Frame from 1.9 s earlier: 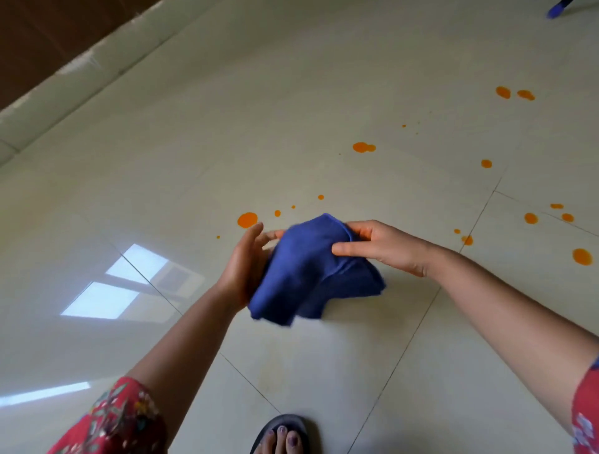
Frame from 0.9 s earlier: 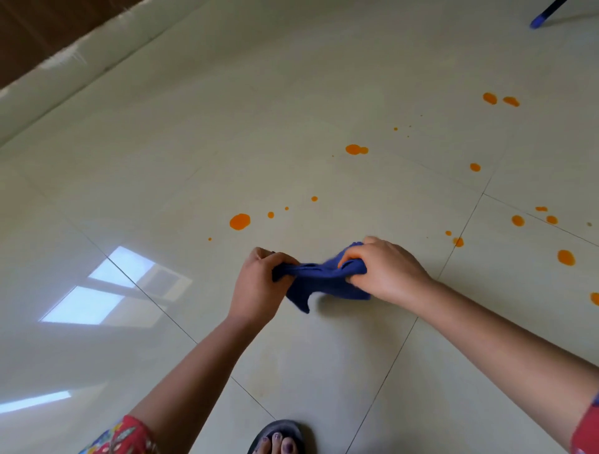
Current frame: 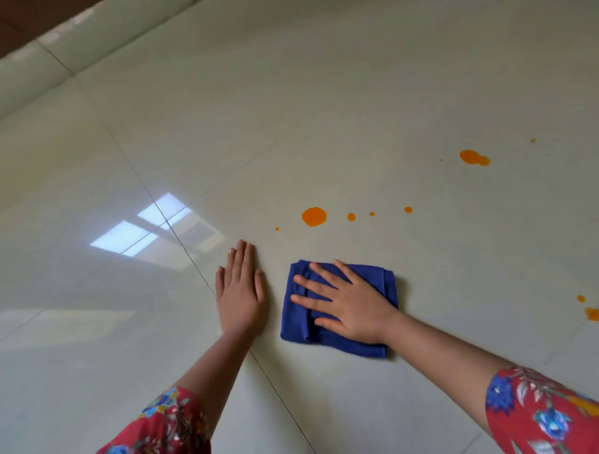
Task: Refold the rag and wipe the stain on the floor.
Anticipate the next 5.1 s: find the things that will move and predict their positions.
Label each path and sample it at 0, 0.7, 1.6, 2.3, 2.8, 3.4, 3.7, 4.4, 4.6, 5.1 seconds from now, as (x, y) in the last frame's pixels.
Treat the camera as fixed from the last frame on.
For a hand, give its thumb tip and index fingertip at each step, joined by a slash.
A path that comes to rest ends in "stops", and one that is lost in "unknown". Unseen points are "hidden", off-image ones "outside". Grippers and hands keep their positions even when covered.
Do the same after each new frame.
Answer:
blue rag: (337, 308) (356, 246) (388, 221) (343, 280) (330, 290) (420, 316) (451, 323) (517, 337) (518, 336) (520, 333)
left hand: (255, 272)/(247, 245) (251, 273)/(246, 244) (257, 271)/(248, 246) (257, 271)/(248, 247) (254, 275)/(248, 248) (312, 278)/(313, 247) (401, 289)/(394, 252) (406, 305)/(399, 260) (424, 302)/(413, 259) (479, 289)/(468, 252)
right hand: (316, 319)/(296, 294) (331, 239)/(344, 213) (364, 217)/(373, 194) (317, 283)/(308, 253) (300, 291)/(295, 261) (392, 311)/(385, 280) (423, 310)/(423, 280) (497, 323)/(485, 284) (506, 341)/(488, 292) (525, 341)/(505, 309)

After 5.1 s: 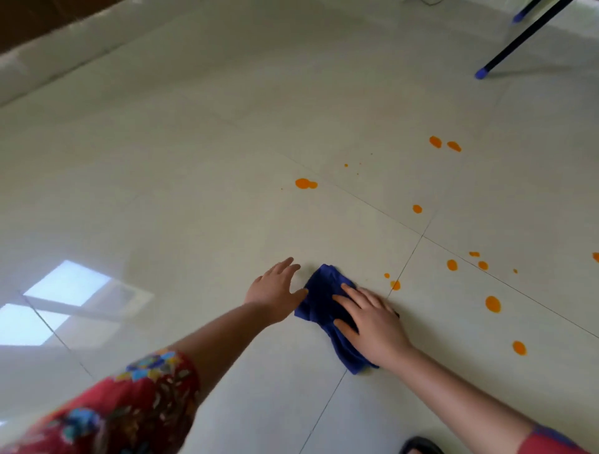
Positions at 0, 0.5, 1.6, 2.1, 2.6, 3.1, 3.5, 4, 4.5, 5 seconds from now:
blue rag: (340, 314) (383, 329) (395, 263) (382, 234) (374, 221) (388, 193) (348, 185) (327, 200) (309, 196) (354, 210)
left hand: (304, 287)/(299, 259) (324, 284)/(299, 248) (308, 273)/(296, 247) (290, 211)/(272, 193) (290, 211)/(276, 192) (290, 212)/(275, 193) (290, 211)/(275, 194) (283, 212)/(267, 196) (280, 211)/(262, 198) (283, 208)/(269, 194)
right hand: (335, 319)/(335, 298) (365, 335)/(356, 306) (369, 260)/(377, 240) (361, 229)/(370, 212) (353, 220)/(357, 202) (369, 191)/(371, 178) (334, 188)/(326, 176) (315, 203)/(300, 195) (303, 207)/(283, 203) (337, 218)/(324, 204)

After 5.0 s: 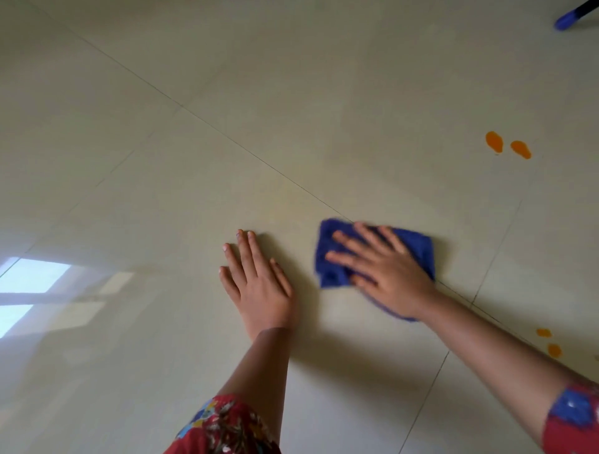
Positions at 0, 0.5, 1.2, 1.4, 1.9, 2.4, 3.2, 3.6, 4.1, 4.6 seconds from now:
blue rag: (374, 264) (421, 235) (411, 233) (430, 280) (449, 216) (349, 236) (348, 228) (379, 323) (451, 381) (473, 427)
left hand: (268, 263)/(246, 236) (280, 261)/(263, 231) (281, 261)/(262, 230) (280, 261)/(262, 231) (280, 261)/(262, 231) (281, 261)/(262, 231) (240, 333)/(203, 305) (247, 408)/(222, 363) (340, 415)/(326, 366) (387, 401)/(379, 352)
right hand: (348, 275)/(330, 250) (393, 228)/(393, 201) (373, 231)/(382, 200) (392, 282)/(394, 245) (414, 210)/(423, 183) (322, 252)/(310, 222) (311, 227)/(314, 196) (341, 342)/(335, 295) (418, 379)/(414, 337) (439, 428)/(442, 382)

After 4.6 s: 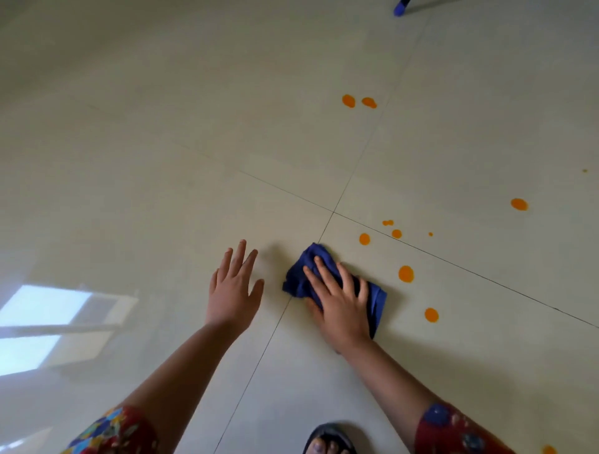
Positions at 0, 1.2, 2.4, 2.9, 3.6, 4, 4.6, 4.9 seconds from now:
blue rag: (334, 292) (438, 334) (437, 242) (439, 235) (392, 232) (360, 221) (474, 266) (424, 286)
left hand: (260, 277)/(253, 246) (327, 268)/(317, 237) (318, 267)/(316, 237) stops
right hand: (308, 296)/(311, 267) (410, 321)/(426, 297) (412, 231)/(423, 211) (415, 221)/(427, 204) (370, 228)/(377, 205) (337, 219)/(343, 198) (446, 252)/(462, 235) (397, 282)/(399, 256)

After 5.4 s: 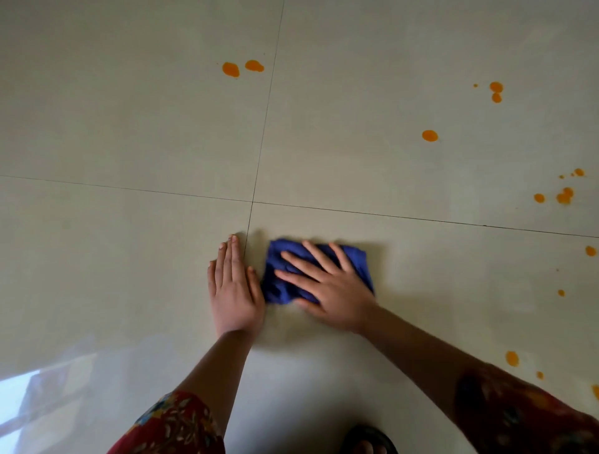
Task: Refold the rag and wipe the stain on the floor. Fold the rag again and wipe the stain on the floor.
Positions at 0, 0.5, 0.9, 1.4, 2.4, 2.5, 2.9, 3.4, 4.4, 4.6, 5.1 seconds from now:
blue rag: (318, 274) (359, 314) (427, 260) (320, 322) (437, 344) (442, 344) (494, 282) (489, 389) (552, 232) (538, 265) (412, 290)
left hand: (246, 267)/(233, 241) (268, 273)/(265, 247) (301, 293)/(302, 269) (297, 288)/(301, 303) (382, 307)/(393, 239) (413, 329)/(459, 272) (470, 345)/(455, 250) (504, 310)/(531, 333) (497, 173)/(543, 143) (446, 261)/(475, 256) (372, 255)/(379, 250)
right hand: (294, 296)/(281, 267) (333, 337)/(322, 302) (399, 248)/(411, 226) (326, 287)/(307, 289) (520, 324)/(488, 313) (528, 314)/(487, 297) outside/(546, 221) outside/(572, 310) outside outside (461, 271)/(455, 254)

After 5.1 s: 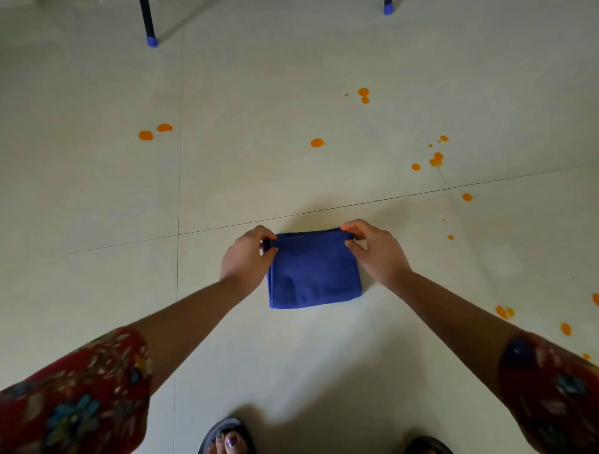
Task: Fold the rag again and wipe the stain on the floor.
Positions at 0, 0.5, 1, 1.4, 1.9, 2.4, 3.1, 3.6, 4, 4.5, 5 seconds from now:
blue rag: (314, 268) (315, 272) (457, 380) (452, 343) (448, 316) (427, 324) (467, 259) (451, 303) (483, 325) (521, 378) (559, 401)
left hand: (272, 248)/(276, 243) (286, 258)/(288, 253) (412, 344)/(411, 336) (386, 326)/(388, 310) (372, 299)/(364, 266) (370, 298)/(364, 266) (388, 284)/(384, 256) (387, 286)/(384, 258) (388, 284)/(384, 258) (477, 326)/(465, 281) (468, 322)/(466, 284)
right hand: (349, 241)/(342, 229) (340, 255)/(347, 255) (503, 360)/(500, 321) (435, 314)/(449, 284) (417, 306)/(417, 279) (401, 317)/(396, 288) (443, 246)/(444, 223) (423, 299)/(415, 271) (450, 316)/(447, 285) (485, 364)/(478, 331) (522, 383)/(517, 347)

